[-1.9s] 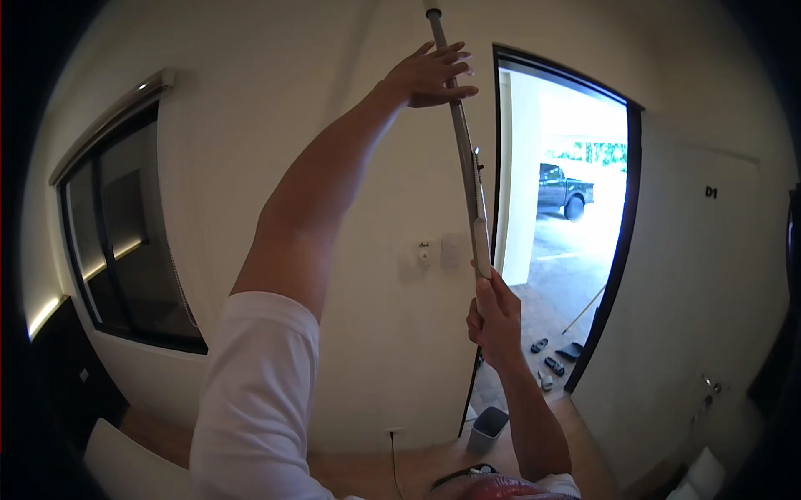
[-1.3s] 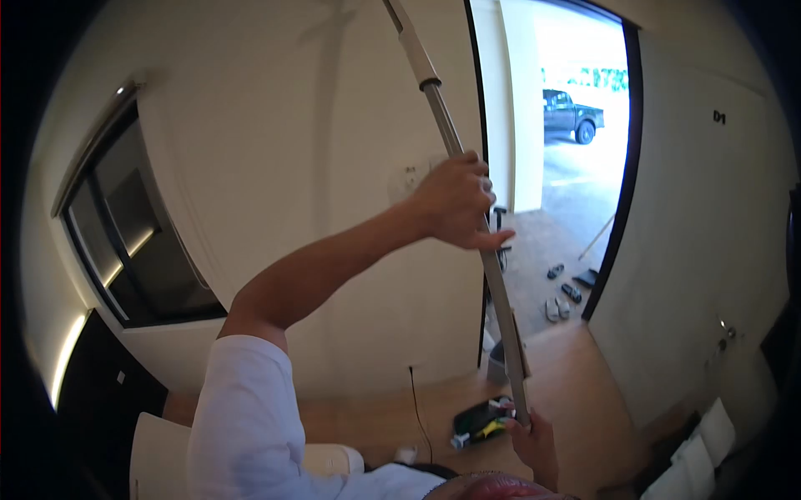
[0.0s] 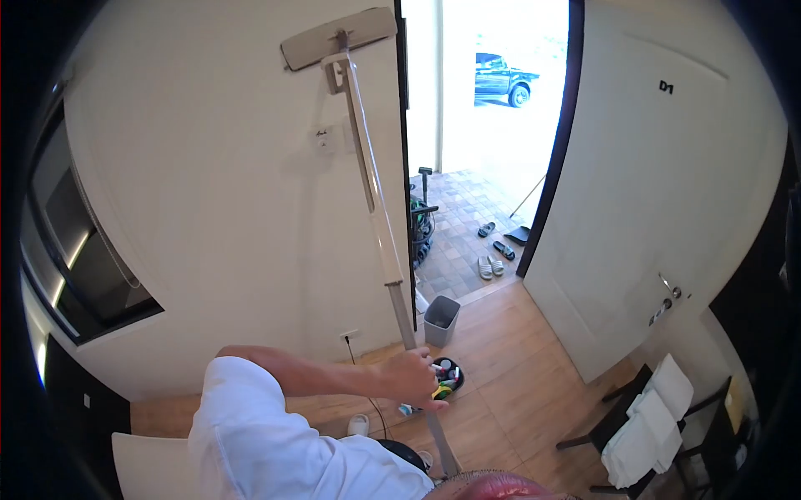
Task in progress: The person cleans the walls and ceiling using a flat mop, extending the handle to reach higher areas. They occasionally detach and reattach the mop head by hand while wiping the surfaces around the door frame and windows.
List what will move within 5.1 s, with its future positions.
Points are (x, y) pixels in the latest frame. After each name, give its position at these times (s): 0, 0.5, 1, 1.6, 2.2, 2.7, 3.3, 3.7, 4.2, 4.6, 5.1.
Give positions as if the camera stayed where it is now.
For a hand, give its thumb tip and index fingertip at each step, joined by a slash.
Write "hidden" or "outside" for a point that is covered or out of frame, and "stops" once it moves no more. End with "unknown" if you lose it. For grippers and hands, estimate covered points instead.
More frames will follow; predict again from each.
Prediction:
flat mop with long handle: (394, 285) (364, 147) outside hidden outside (351, 55) (406, 159) (428, 214) (449, 293) (460, 337) (462, 307)
left hand: (444, 406)/(413, 379) (399, 328)/(392, 276) (338, 29)/(338, 3) outside (321, 91)/(316, 74) (412, 241)/(397, 208) (450, 328)/(448, 313) (442, 296)/(450, 267) (448, 359)/(462, 344) (462, 390)/(470, 385) (472, 395)/(468, 379)
right hand: (463, 464)/(463, 465) (445, 446)/(444, 435) (389, 206)/(373, 256) (239, 33)/(241, 78) (324, 289)/(320, 316) (420, 392)/(420, 393) (457, 444)/(459, 443) (467, 464)/(472, 463) (466, 499)/outside outside outside

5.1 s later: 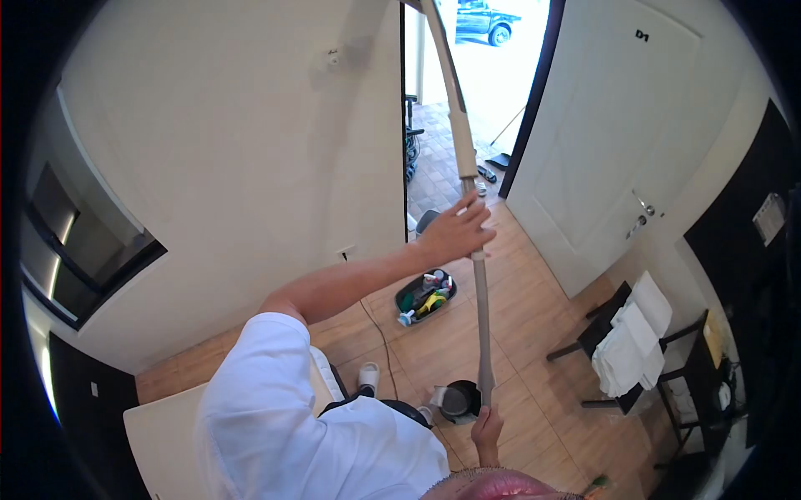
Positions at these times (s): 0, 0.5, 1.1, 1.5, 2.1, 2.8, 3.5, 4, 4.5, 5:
flat mop with long handle: (468, 179) (467, 151) (475, 144) (462, 155) (465, 159) (451, 216) (429, 266) (435, 234) (461, 223) (421, 233)
left hand: (485, 246)/(482, 230) (499, 213)/(493, 193) (507, 202)/(501, 181) (495, 213)/(484, 192) (497, 218)/(485, 198) (481, 264)/(466, 250) (453, 304)/(441, 297) (463, 275)/(447, 268) (471, 248)/(467, 243) (444, 263)/(440, 261)
right hand: (484, 403)/(483, 406) (531, 392)/(533, 400) (550, 401)/(555, 410) (523, 406)/(529, 413) (523, 412)/(530, 422) (510, 441)/(518, 448) (497, 471)/(502, 480) (563, 499)/outside (651, 437)/(662, 434) (529, 320)/(540, 331)

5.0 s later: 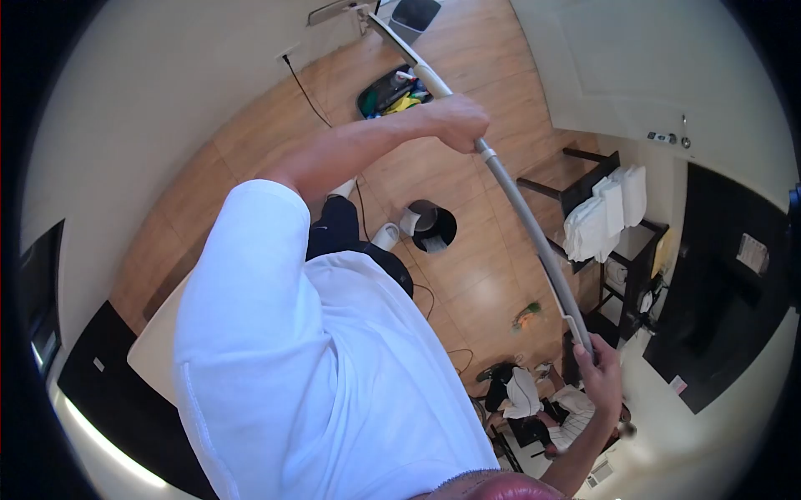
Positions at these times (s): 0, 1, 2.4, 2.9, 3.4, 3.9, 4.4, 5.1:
flat mop with long handle: (446, 96) (388, 96) (409, 167) (417, 145) (431, 144) (418, 172) (414, 180) (429, 149)
left hand: (470, 142)/(463, 134) (395, 124)/(394, 122) (420, 216)/(423, 213) (428, 210)/(433, 204) (432, 204)/(434, 201) (424, 218)/(425, 215) (418, 229)/(423, 225) (438, 199)/(440, 192)
right hand: (578, 341)/(578, 341) (460, 233)/(471, 245) (449, 317)/(453, 319) (451, 304)/(455, 306) (461, 316)/(464, 320) (460, 342)/(461, 343) (464, 370)/(466, 366) (512, 390)/(520, 395)

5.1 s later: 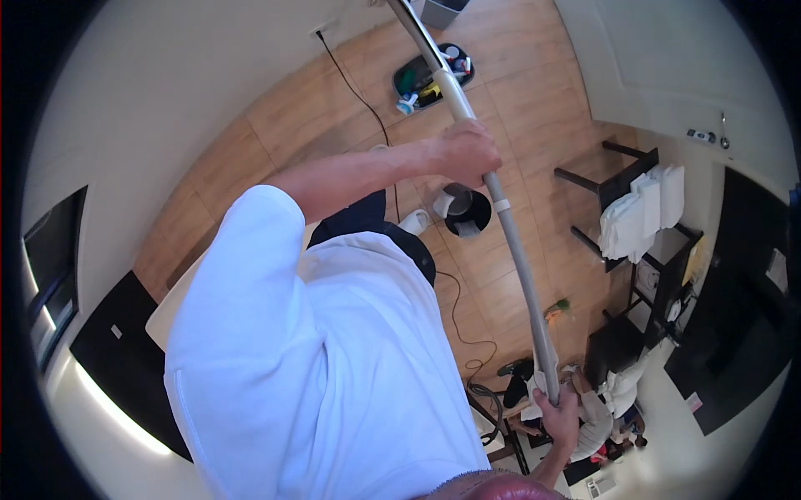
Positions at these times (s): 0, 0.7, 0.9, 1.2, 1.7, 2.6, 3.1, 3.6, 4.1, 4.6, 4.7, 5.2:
flat mop with long handle: (466, 120) (414, 62) (406, 61) (411, 81) (430, 134) (448, 162) (406, 116) (410, 94) (390, 31) hidden hidden hidden
left hand: (473, 174)/(477, 167) (432, 99)/(431, 95) (421, 97)/(421, 94) (420, 116)/(420, 113) (434, 173)/(436, 168) (480, 222)/(485, 224) (437, 195)/(437, 197) (424, 171)/(428, 171) (415, 127)/(417, 121) outside unknown
right hand: (536, 389)/(543, 395) (538, 264)/(535, 288) (509, 233)/(510, 259) (492, 254)/(495, 269) (490, 338)/(496, 342) (523, 329)/(531, 333) (474, 299)/(482, 299) (456, 287)/(464, 283) (445, 259)/(449, 254) (462, 253)/(463, 236) (455, 233)/(448, 218) (727, 364)/(669, 311)

